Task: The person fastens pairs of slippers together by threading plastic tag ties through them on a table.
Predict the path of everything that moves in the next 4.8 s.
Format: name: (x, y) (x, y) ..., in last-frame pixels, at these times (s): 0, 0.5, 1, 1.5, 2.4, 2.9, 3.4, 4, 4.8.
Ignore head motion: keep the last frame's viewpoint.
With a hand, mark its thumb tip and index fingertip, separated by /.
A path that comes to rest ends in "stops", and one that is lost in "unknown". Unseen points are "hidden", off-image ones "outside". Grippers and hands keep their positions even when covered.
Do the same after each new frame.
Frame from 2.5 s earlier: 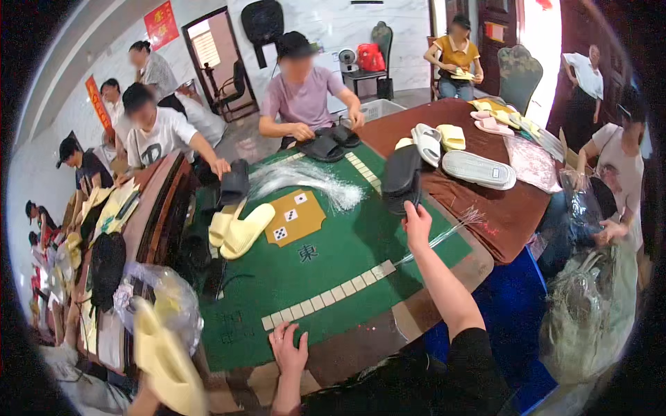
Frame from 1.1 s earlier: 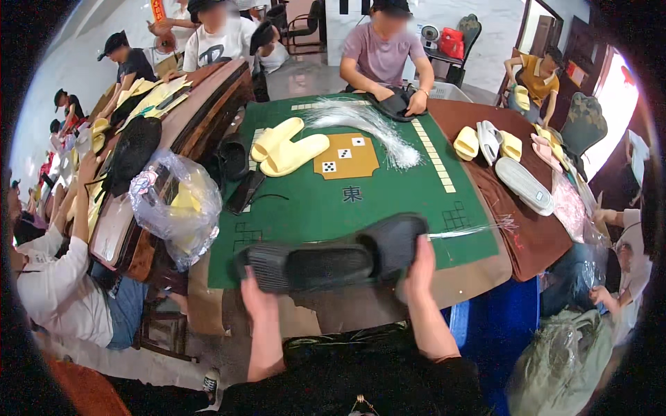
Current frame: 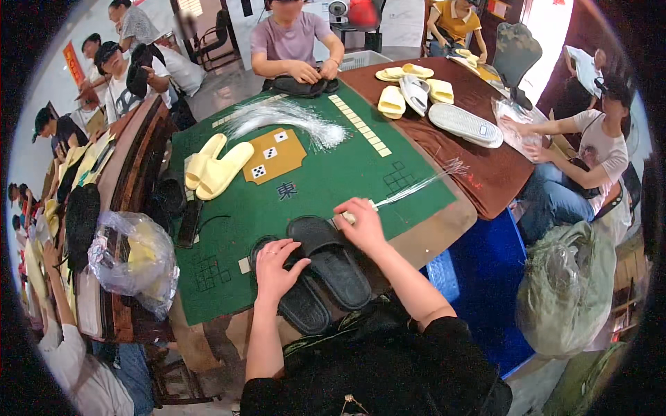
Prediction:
clear plastic tag tie: hidden hidden (357, 207) (290, 224) (292, 280) (293, 287) (282, 262) (298, 266) (324, 249)
left hand: (306, 261)/(296, 245) (318, 237)/(310, 222) (349, 212)/(344, 210) (249, 231)/(251, 235) (272, 278)/(271, 277) (254, 264)/(252, 259) (271, 245)/(268, 254) (256, 245)/(255, 242) (255, 245)/(255, 242)
right hand: (341, 217)/(340, 212) (372, 206)/(373, 203) (370, 208)/(372, 205) (373, 205)/(375, 203) (312, 278)/(312, 268) (327, 304)/(333, 302) (286, 273)/(297, 275) (316, 267)/(318, 269) (407, 221)/(403, 221)

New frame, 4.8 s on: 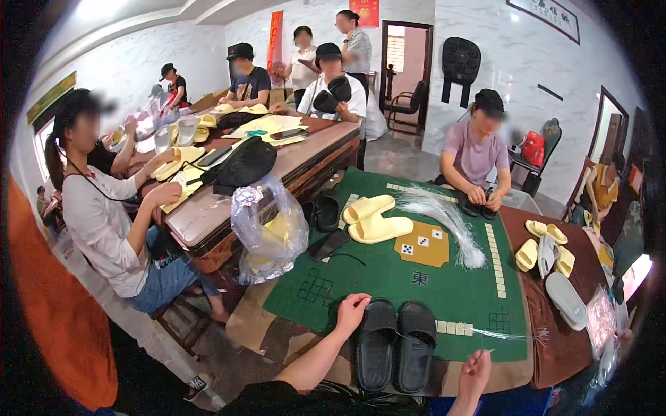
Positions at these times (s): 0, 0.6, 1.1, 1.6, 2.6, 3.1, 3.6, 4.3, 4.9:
clear plastic tag tie: (416, 338) (411, 330) (409, 334) (411, 333) (404, 302) (411, 298) (407, 299) stops
left hand: (367, 299)/(367, 297) (408, 306)/(405, 306) (413, 316)/(414, 316) (414, 319)/(409, 319) (402, 296)/(402, 297) (397, 290)/(399, 289) (400, 298)/(404, 295) stops
right hand: (487, 353)/(483, 352) (414, 348)/(413, 349) (411, 341)/(411, 336) (412, 342)/(411, 340) (405, 304)/(405, 303) (415, 301)/(416, 298) (410, 305)/(410, 304) stops

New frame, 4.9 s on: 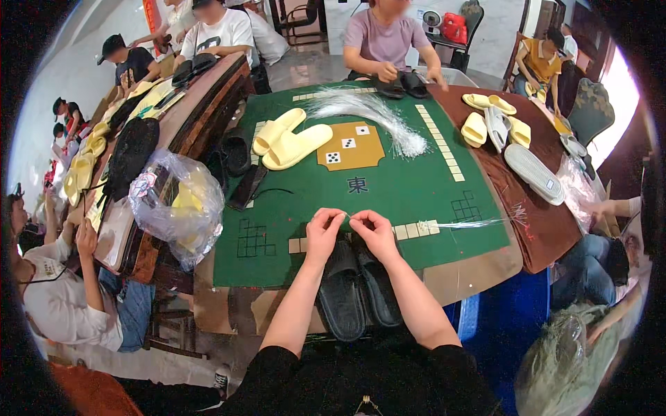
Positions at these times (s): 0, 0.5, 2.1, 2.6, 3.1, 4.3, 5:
left hand: (341, 215)/(340, 214) (341, 215)/(341, 214) (349, 224)/(347, 222) (345, 221)/(343, 218) (343, 224)/(343, 222) (325, 221)/(330, 223) (328, 222)/(327, 219)
right hand: (352, 222)/(353, 220) (354, 220)/(355, 221) (356, 223)/(358, 223) (355, 224)/(356, 225) (352, 225)/(353, 225) (335, 225)/(337, 223) (344, 218)/(343, 216)

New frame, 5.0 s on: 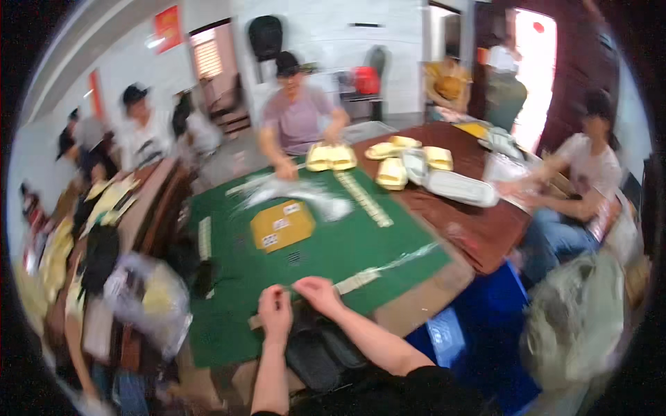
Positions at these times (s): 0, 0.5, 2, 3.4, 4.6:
black slipper: (311, 356) (303, 336) (193, 336) (194, 342) (194, 342)
black slipper: (341, 341) (337, 327) (218, 345) (223, 347) (223, 347)
white slipper: (461, 187) (461, 187) (461, 187) (463, 198) (285, 337)
white slipper: hidden hidden hidden (488, 204) (332, 328)
left hand: (284, 293)/(282, 290) (324, 339)/(313, 337) (217, 337)/(197, 325) (313, 320)/(300, 305) (325, 351)/(301, 311)
right hand: (298, 287)/(297, 285) (321, 268)/(320, 269) (318, 310)/(318, 306) (477, 217)/(481, 217) (367, 324)/(361, 304)

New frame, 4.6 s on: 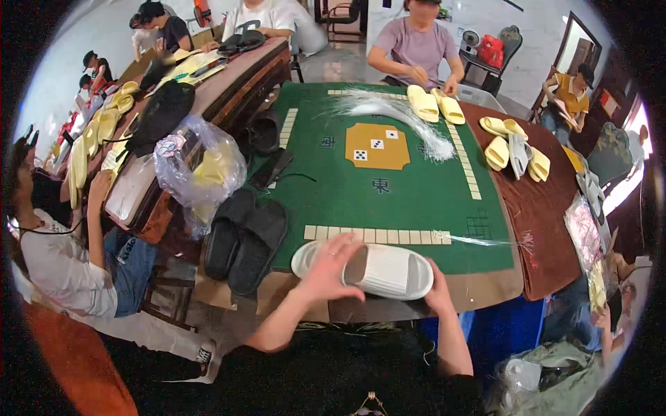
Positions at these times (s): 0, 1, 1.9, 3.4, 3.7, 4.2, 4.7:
white slipper: (333, 265) (343, 259) (412, 247) (381, 248) stops
white slipper: (380, 272) (381, 289) (363, 265) (344, 246) (349, 255) stops
left hand: (362, 294)/(360, 243) (406, 299)/(418, 275) (317, 231)/(319, 214) (348, 258)/(337, 227) (339, 252)/(336, 233) (424, 230)/(423, 222) (422, 226)/(419, 224)
right hand: (412, 283)/(416, 260) (374, 261)/(370, 244) (388, 285)/(408, 264) (452, 249)/(455, 242) (445, 236)/(446, 234) stops

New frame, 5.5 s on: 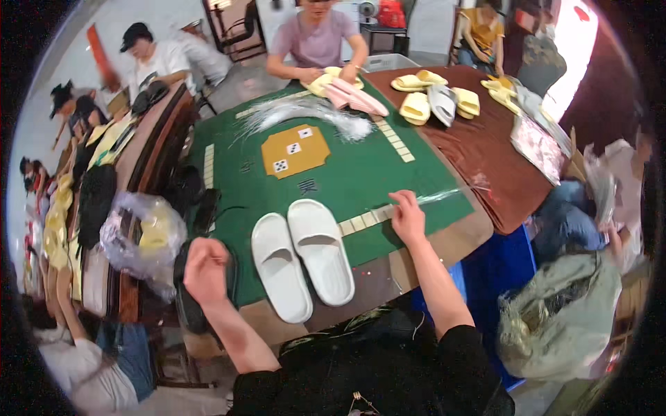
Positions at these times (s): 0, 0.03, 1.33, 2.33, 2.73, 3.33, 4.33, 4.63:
clear plastic tag tie: (237, 260) (237, 264) (287, 256) (341, 252) (336, 264) (315, 283) (311, 289) (335, 276)
left hand: (200, 251)/(208, 251) (209, 254)/(218, 254) (274, 240)/(268, 245) (274, 231)/(272, 234) stops
right hand: (397, 205)/(394, 198) (399, 204)/(395, 196) (292, 267)/(302, 269) (410, 236)/(406, 235) (384, 241)/(382, 242) (346, 301)/(356, 296) (343, 318)/(349, 315) (388, 285)/(392, 283)

